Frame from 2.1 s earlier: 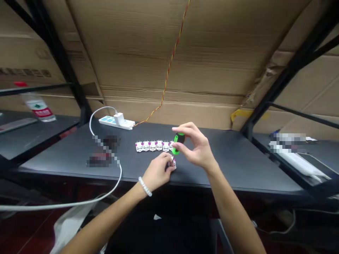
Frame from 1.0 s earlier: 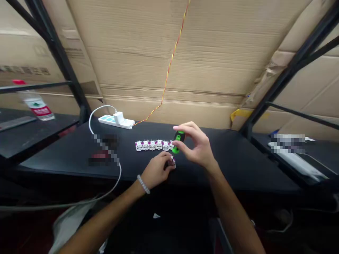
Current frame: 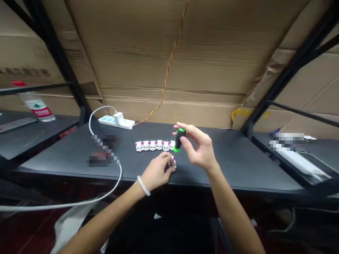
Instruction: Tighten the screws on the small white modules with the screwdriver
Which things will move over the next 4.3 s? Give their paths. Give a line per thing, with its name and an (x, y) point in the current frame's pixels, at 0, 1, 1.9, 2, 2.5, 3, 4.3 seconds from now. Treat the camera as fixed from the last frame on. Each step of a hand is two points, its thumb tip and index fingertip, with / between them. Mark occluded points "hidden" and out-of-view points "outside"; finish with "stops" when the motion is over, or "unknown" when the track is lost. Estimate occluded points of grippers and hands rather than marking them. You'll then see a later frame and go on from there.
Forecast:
right hand: (181, 139)/(175, 125) (176, 145)/(171, 129) (180, 144)/(173, 128) (180, 144)/(173, 128) (175, 145)/(172, 127) (178, 141)/(173, 128) (176, 140)/(171, 129)

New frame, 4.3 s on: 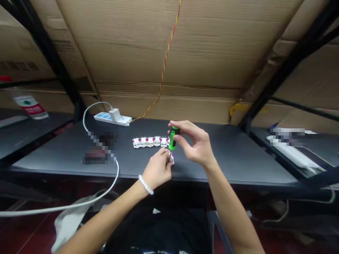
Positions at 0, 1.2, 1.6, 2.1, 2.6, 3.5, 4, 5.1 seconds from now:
green and black screwdriver: (173, 140) (174, 139) (174, 140) (216, 138) (251, 139) (251, 140) (250, 140) (247, 141)
left hand: (169, 162)/(171, 165) (169, 163)/(172, 164) (169, 163)/(172, 164) (168, 152)/(170, 153) (185, 146)/(188, 147) (184, 145)/(187, 148) (184, 146)/(186, 147) (184, 148)/(185, 150)
right hand: (174, 136)/(168, 124) (173, 136)/(169, 125) (174, 137)/(169, 126) (224, 131)/(231, 119) (263, 134)/(276, 122) (263, 135)/(277, 122) (259, 136)/(273, 122) (254, 137)/(268, 123)

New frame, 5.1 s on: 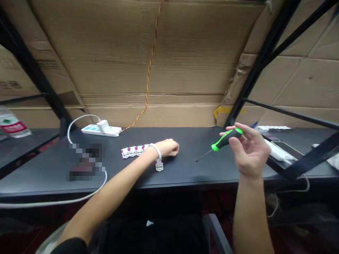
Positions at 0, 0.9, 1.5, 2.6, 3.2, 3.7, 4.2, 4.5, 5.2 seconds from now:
green and black screwdriver: (222, 142) (213, 144) (212, 145) (201, 147) (194, 149) (187, 148) (178, 148) (176, 148) (174, 149)
left hand: (174, 153)/(175, 155) (159, 163)/(161, 169) (160, 164)/(161, 170) (161, 165)/(162, 170) (159, 166)/(162, 171) (163, 169)/(164, 172) (165, 173)/(164, 173) stops
right hand: (227, 138)/(236, 125) (216, 141)/(223, 128) (215, 142)/(221, 128) (203, 145)/(208, 131) (196, 149)/(199, 134) (189, 148)/(192, 133) (181, 147)/(182, 131) (179, 147)/(180, 132) (176, 150)/(175, 133)

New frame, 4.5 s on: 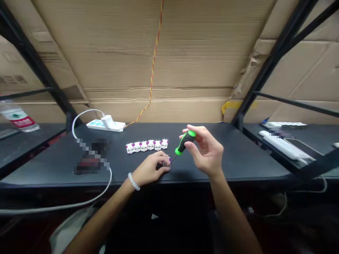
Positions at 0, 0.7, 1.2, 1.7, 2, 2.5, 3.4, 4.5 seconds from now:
green and black screwdriver: (182, 145) (180, 146) (173, 146) stops
right hand: (185, 144)/(187, 127) (182, 146)/(182, 128) (171, 144)/(167, 129) (170, 138)/(163, 126) (166, 140)/(164, 128) (170, 139)/(164, 125) (168, 140)/(161, 128) (167, 141)/(163, 129)

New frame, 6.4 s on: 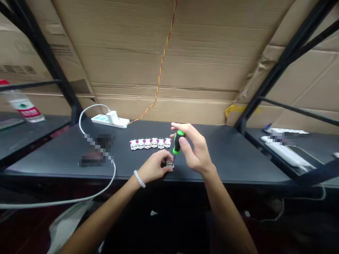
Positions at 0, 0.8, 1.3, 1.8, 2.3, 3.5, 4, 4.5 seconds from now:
green and black screwdriver: (177, 145) (178, 145) (181, 144) (181, 146) (206, 133) (199, 131) (201, 130) (205, 137)
right hand: (178, 139)/(170, 127) (174, 140)/(172, 130) (175, 138)/(176, 130) (174, 139)/(176, 130) (211, 127)/(217, 121) (203, 128)/(204, 131) (205, 127)/(210, 124) (210, 129)/(208, 126)

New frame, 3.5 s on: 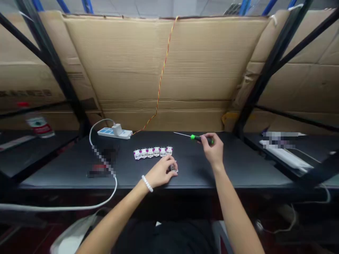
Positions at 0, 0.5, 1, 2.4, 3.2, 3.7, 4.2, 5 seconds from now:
green and black screwdriver: (198, 138) (200, 137) (203, 143) (187, 149) (187, 148) (190, 149) (188, 148) (188, 146)
right hand: (201, 135)/(203, 138) (203, 134)/(207, 132) (206, 136)/(205, 133) (184, 147)/(189, 135) (187, 146)/(187, 133) (188, 143)/(189, 132) (192, 143)/(189, 131) (190, 144)/(191, 127)

